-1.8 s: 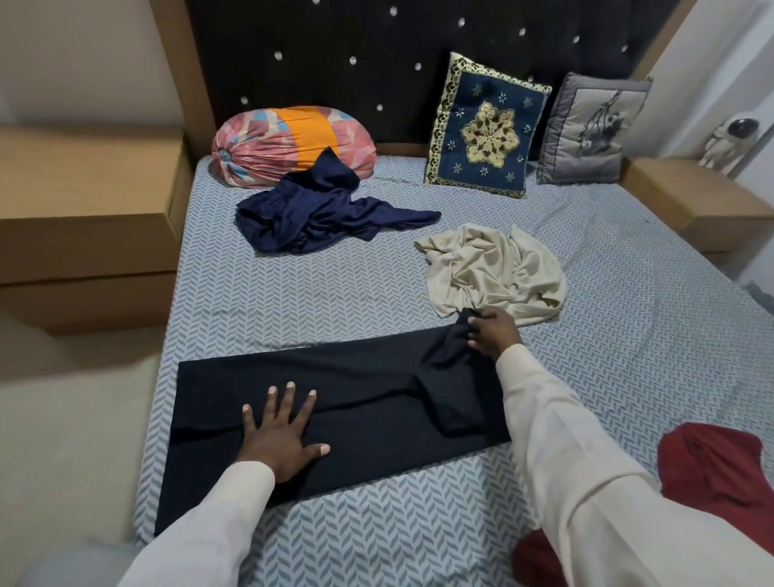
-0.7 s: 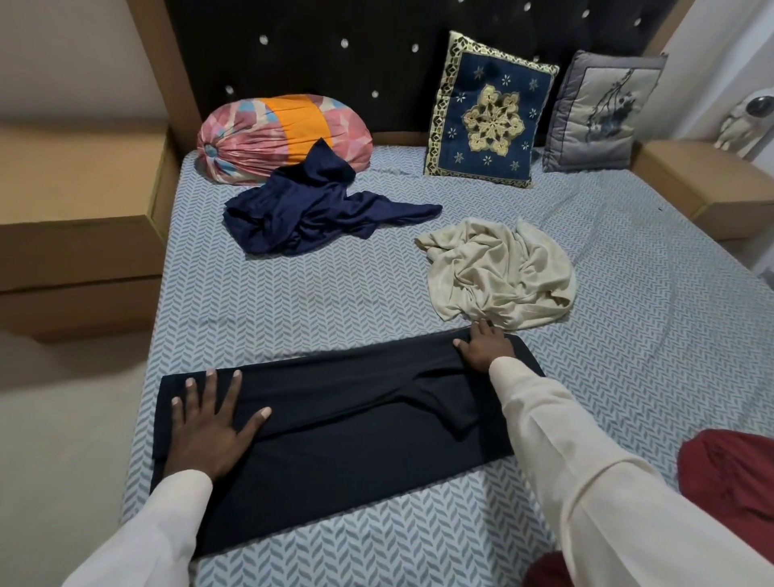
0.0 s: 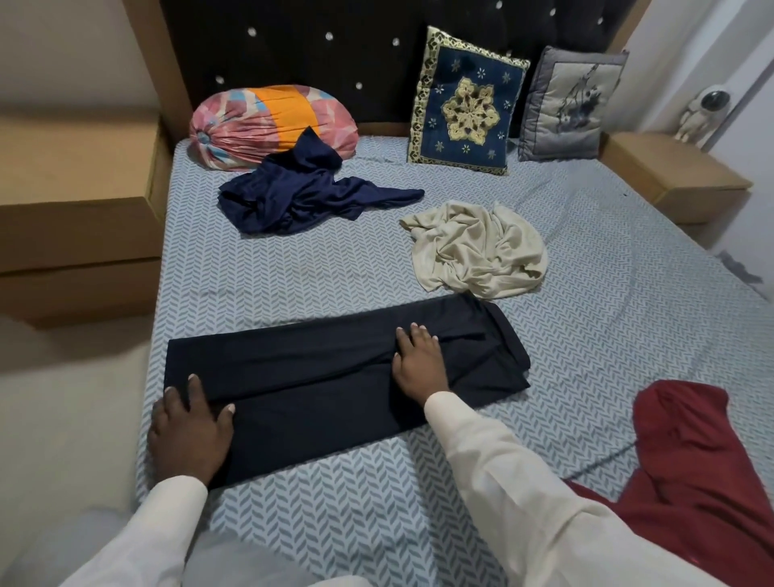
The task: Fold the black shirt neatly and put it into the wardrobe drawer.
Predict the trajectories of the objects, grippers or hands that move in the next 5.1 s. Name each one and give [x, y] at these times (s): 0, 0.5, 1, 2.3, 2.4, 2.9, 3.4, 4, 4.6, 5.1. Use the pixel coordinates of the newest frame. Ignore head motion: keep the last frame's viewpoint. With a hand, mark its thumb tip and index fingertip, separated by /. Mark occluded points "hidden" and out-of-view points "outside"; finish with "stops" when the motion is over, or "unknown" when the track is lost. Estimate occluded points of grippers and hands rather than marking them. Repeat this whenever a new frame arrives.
black polo shirt: [345, 385] [361, 378] [365, 376] [342, 376] [308, 379] [315, 396] [351, 388] [358, 391] [354, 389] [274, 412]
left hand: [228, 409]/[191, 383] [175, 461]/[166, 463] [178, 458]/[170, 467] [143, 449]/[138, 447] [78, 448]/[61, 462] [234, 459]/[223, 391] [268, 466]/[294, 411] [285, 467]/[293, 414] [286, 443]/[292, 439] [133, 415]/[126, 416]
right hand: [396, 354]/[400, 329] [202, 394]/[217, 385] [167, 383]/[189, 369] [148, 384]/[142, 363] [99, 380]/[99, 375] [276, 382]/[279, 331] [398, 379]/[402, 333] [422, 417]/[435, 369] [391, 344]/[409, 334] [346, 374]/[361, 367]

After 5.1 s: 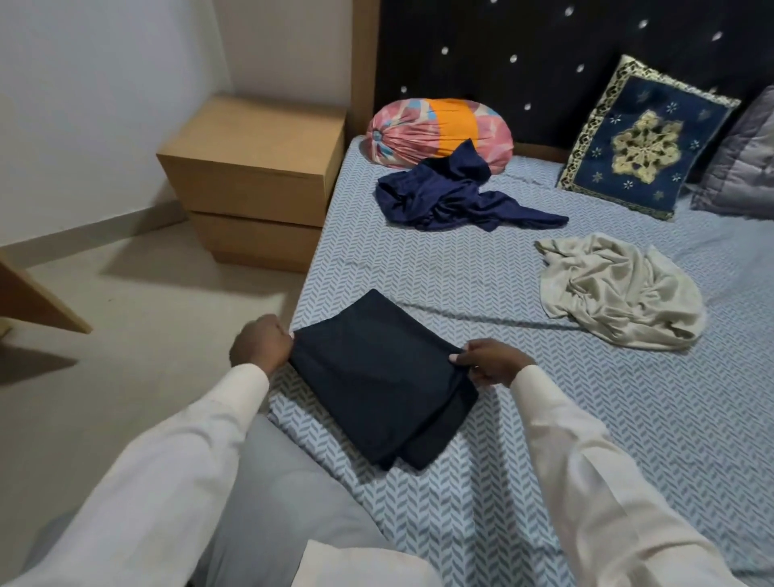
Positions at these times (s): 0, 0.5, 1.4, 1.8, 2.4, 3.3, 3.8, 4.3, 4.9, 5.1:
black polo shirt: [385, 375] [381, 369] [382, 370] [428, 370] [414, 392] stops
left hand: [285, 337]/[279, 337] [393, 450]/[391, 417] [380, 436]/[381, 411] [358, 408]/[370, 386] [370, 336]/[348, 339] [363, 405]/[348, 395] [368, 382]/[355, 352] [380, 355]/[376, 326] [366, 430]/[352, 419] [367, 398]/[353, 382]
right hand: [453, 366]/[469, 364] [465, 362]/[467, 348] [467, 370]/[446, 361] [491, 339]/[478, 328] [489, 344]/[497, 343] [471, 365]/[477, 371] [484, 363]/[485, 365] [473, 355]/[468, 340] [456, 445]/[473, 430] [465, 414]/[500, 391]

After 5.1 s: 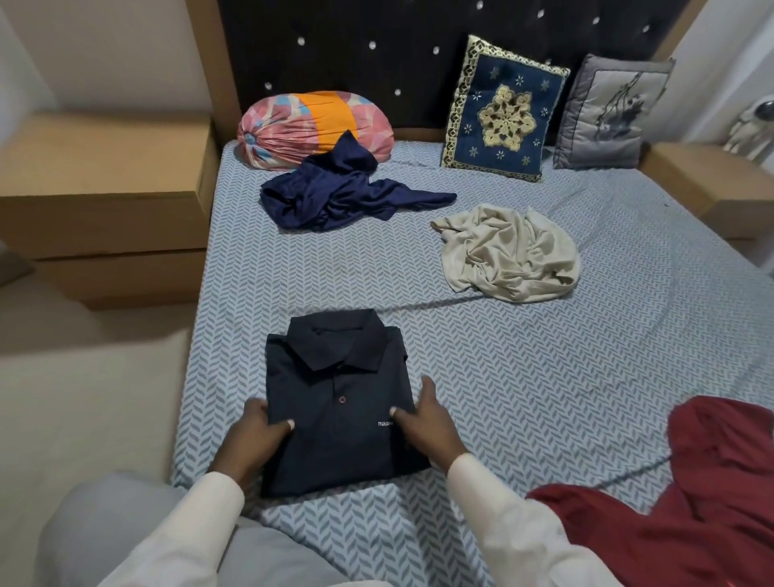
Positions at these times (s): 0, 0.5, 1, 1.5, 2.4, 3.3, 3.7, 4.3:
black polo shirt: [341, 403] [345, 405] [337, 406] [246, 399] hidden hidden hidden hidden
left hand: [290, 425]/[272, 412] [298, 404]/[293, 355] [286, 424]/[278, 361] [226, 403]/[216, 334] unknown
right hand: [393, 411]/[423, 377] [387, 385]/[387, 347] [387, 396]/[386, 345] [322, 369]/[315, 311] outside unknown

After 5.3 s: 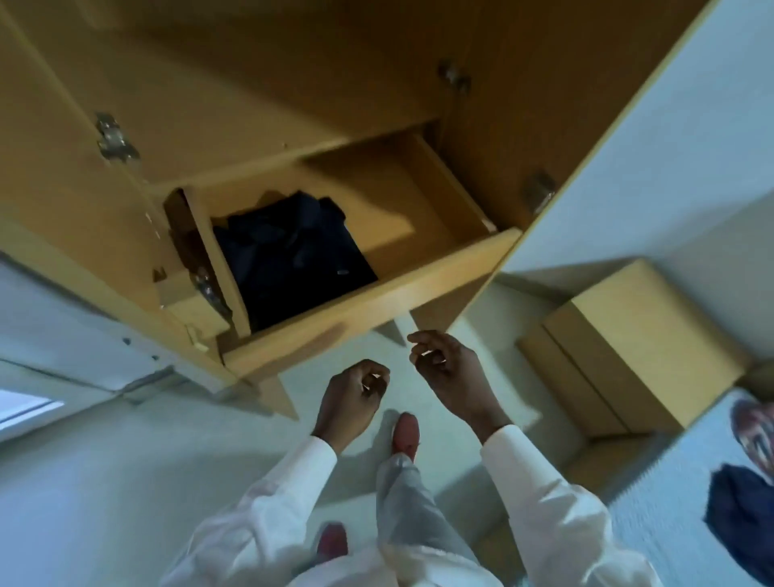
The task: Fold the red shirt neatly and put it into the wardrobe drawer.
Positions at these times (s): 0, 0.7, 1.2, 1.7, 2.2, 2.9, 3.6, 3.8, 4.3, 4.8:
left hand: [383, 380]/[390, 379] [406, 551]/[407, 550] [447, 539]/[449, 530] outside outside outside outside outside outside outside
right hand: [420, 360]/[410, 342] [416, 543]/[411, 529] [472, 573]/[471, 559] outside outside outside outside outside outside outside

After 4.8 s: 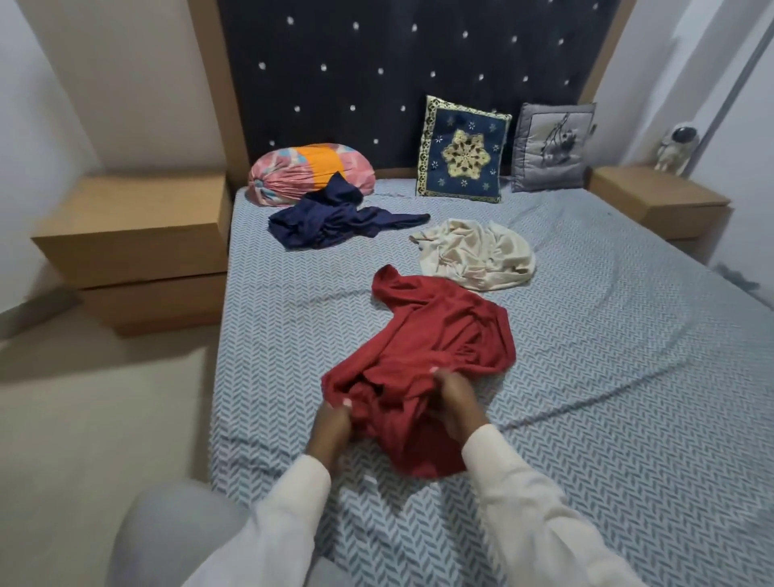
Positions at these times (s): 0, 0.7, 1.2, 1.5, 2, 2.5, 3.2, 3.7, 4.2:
red shirt: [423, 357] [392, 356] [395, 356] [381, 378] [380, 370] [379, 401] [389, 396] [399, 389] [399, 379]
left hand: [351, 403]/[357, 400] [342, 425]/[307, 389] [291, 358]/[293, 348] [267, 400]/[251, 423] [272, 405]/[258, 394] [270, 438]/[276, 427] [283, 439]/[297, 427] [303, 428]/[319, 405] [233, 412]/[233, 418]
right hand: [430, 372]/[421, 371] [564, 405]/[557, 404] [418, 407]/[432, 374] [444, 439]/[455, 399] [563, 405]/[556, 395] [346, 473]/[351, 425] [304, 425]/[307, 420] [313, 423]/[315, 415] [465, 433]/[456, 415]

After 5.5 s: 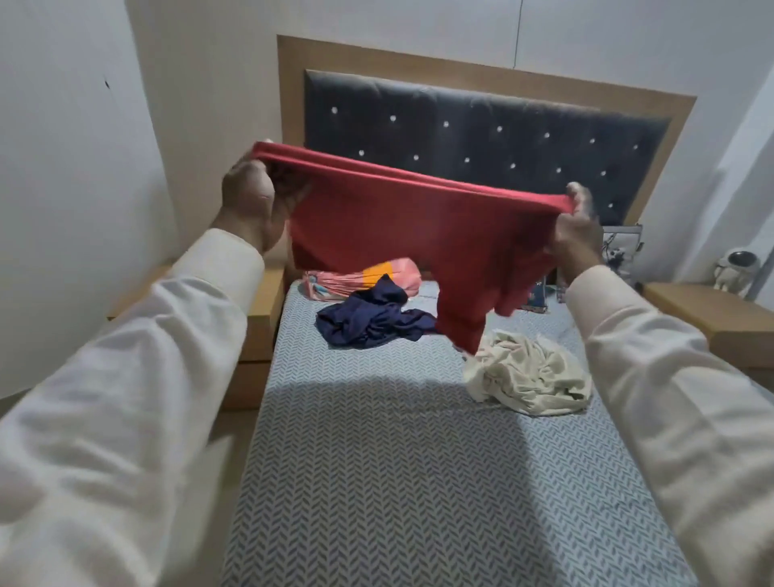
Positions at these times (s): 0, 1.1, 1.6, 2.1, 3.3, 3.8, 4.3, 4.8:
red shirt: [423, 230] [413, 455] [414, 545] [423, 585] [435, 558] [434, 549] [432, 542] [427, 527]
left hand: [271, 161]/[288, 150] [252, 548]/[261, 540] outside outside outside outside/[437, 566] [471, 570]/[460, 514] [481, 559]/[461, 499]
right hand: [563, 220]/[570, 187] [554, 521]/[549, 519] outside outside outside [655, 586]/outside [668, 583]/outside [596, 487]/[619, 487]

